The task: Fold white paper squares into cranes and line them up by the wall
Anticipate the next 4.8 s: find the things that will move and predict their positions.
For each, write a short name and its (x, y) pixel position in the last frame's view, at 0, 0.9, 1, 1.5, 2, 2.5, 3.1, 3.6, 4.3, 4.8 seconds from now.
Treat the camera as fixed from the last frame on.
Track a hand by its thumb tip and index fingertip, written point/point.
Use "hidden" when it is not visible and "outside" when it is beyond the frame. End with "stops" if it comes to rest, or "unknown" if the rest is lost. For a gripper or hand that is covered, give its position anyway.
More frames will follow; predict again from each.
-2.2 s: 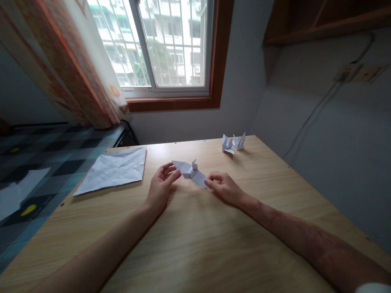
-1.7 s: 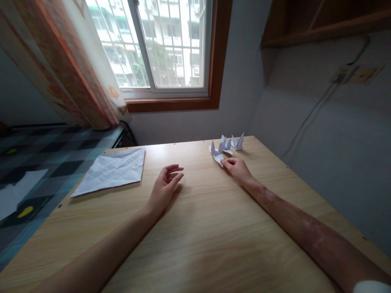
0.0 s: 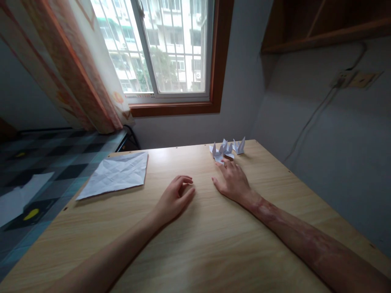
white paper crane: (239, 146) (239, 146) (239, 146) (239, 146) (239, 146) (239, 146) (239, 146) (238, 147) (225, 160) (198, 182)
creased white paper square: (117, 174) (117, 174) (117, 174) (123, 165) (155, 170) (188, 181) (191, 186) stops
left hand: (194, 189)/(194, 186) (130, 193)/(132, 174) (130, 192)/(132, 179) (135, 179)/(133, 179) (166, 182)/(168, 182) (197, 198)/(200, 198) (190, 199)/(193, 194) (190, 197)/(193, 194) (184, 183)/(186, 184) (186, 180)/(183, 190)
right hand: (214, 178)/(216, 164) (207, 195)/(199, 181) (207, 195)/(199, 181) (207, 194)/(199, 181) (207, 193)/(201, 175) (211, 191)/(198, 184) (242, 155)/(239, 157) (240, 141)/(245, 142) (230, 163)/(231, 163) (213, 183)/(212, 182)

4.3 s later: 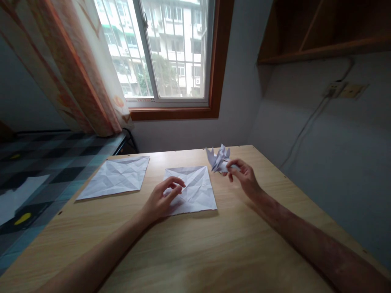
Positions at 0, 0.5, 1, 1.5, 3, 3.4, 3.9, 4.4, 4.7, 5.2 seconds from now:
white paper crane: (222, 165) (196, 186) (195, 186) (202, 179) (234, 153) stops
left hand: (182, 187)/(184, 189) (184, 185)/(181, 195) (182, 184)/(180, 194) (181, 183)/(181, 193) (183, 185)/(183, 194) (184, 185)/(183, 195) (184, 185)/(183, 195) (185, 187)/(184, 197) (186, 189)/(184, 199) (175, 231)/(188, 190)
right hand: (228, 169)/(229, 168) (210, 188)/(210, 186) (210, 186)/(209, 181) (216, 177)/(217, 181) (240, 162)/(239, 159) (241, 161)/(240, 157) (241, 159)/(244, 154) (236, 164)/(239, 171) (214, 209)/(208, 192) (213, 208)/(200, 200)

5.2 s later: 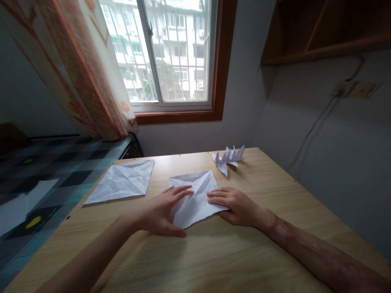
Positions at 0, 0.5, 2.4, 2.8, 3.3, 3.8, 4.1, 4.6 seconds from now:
creased white paper square: (195, 198) (198, 200) (200, 201) (201, 202) (202, 199) (203, 199) (205, 200) (201, 201)
left hand: (182, 237)/(194, 194) (183, 205)/(182, 209) unknown
right hand: (219, 213)/(206, 204) (218, 193)/(217, 191) (219, 216)/(206, 199) (220, 218)/(206, 200) (221, 207)/(214, 202) (218, 194)/(218, 190) (219, 197)/(212, 192) (212, 228)/(202, 195)

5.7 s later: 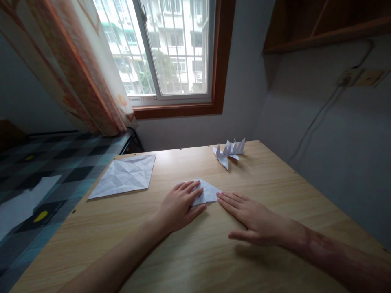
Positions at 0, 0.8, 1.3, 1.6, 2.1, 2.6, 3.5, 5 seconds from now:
creased white paper square: (204, 192) (197, 187) (193, 186) (193, 181) (198, 184) (206, 192) (194, 188) (199, 187)
left hand: (204, 206)/(205, 192) (195, 202)/(202, 196) (200, 202)/(199, 194) (194, 190)/(195, 193) (184, 179)/(183, 185) (197, 199)/(204, 193) (195, 199)/(195, 178) (193, 195)/(195, 191)
right hand: (230, 237)/(216, 200) (207, 178)/(207, 178) (204, 186)/(201, 182) (205, 186)/(205, 171) (207, 179)/(206, 176) (210, 183)/(209, 170) (194, 212)/(193, 180) (209, 199)/(202, 187)

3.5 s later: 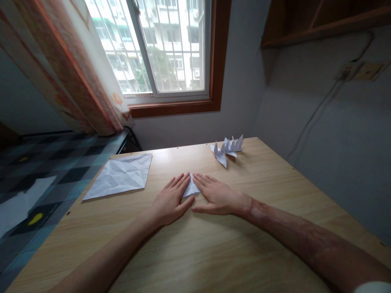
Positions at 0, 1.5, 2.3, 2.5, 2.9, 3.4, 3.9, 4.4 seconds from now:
creased white paper square: (191, 187) (197, 186) (195, 184) (197, 187) (197, 191) (196, 190) (197, 192) (198, 188)
left hand: (193, 197)/(192, 177) (191, 194)/(193, 190) (184, 183)/(186, 180) (183, 185)/(187, 184) (185, 192)/(191, 191) (188, 187)/(188, 190) (190, 189)/(192, 191) (192, 192)/(196, 192)
right hand: (192, 211)/(190, 178) (207, 197)/(200, 186) (203, 188)/(197, 173) (212, 185)/(200, 180) (206, 198)/(199, 187) (205, 190)/(203, 191) (204, 189)/(202, 181) (204, 186)/(207, 180)

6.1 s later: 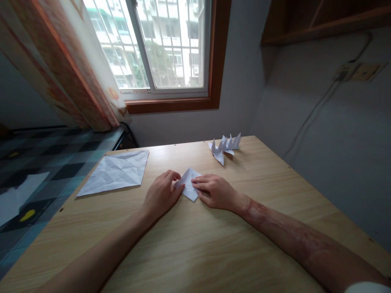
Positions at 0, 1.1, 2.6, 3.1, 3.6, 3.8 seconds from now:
creased white paper square: (189, 185) (193, 182) (195, 182) (196, 189) stops
left hand: (182, 184)/(179, 182) (192, 198)/(197, 185) (187, 187)/(185, 188) (187, 185)/(186, 176) (189, 194)/(197, 184) (187, 194)/(195, 183)
right hand: (198, 193)/(191, 191) (200, 189)/(195, 187) (201, 178)/(201, 172) (198, 182)/(194, 179) (201, 183)/(199, 171) (202, 184)/(196, 176)

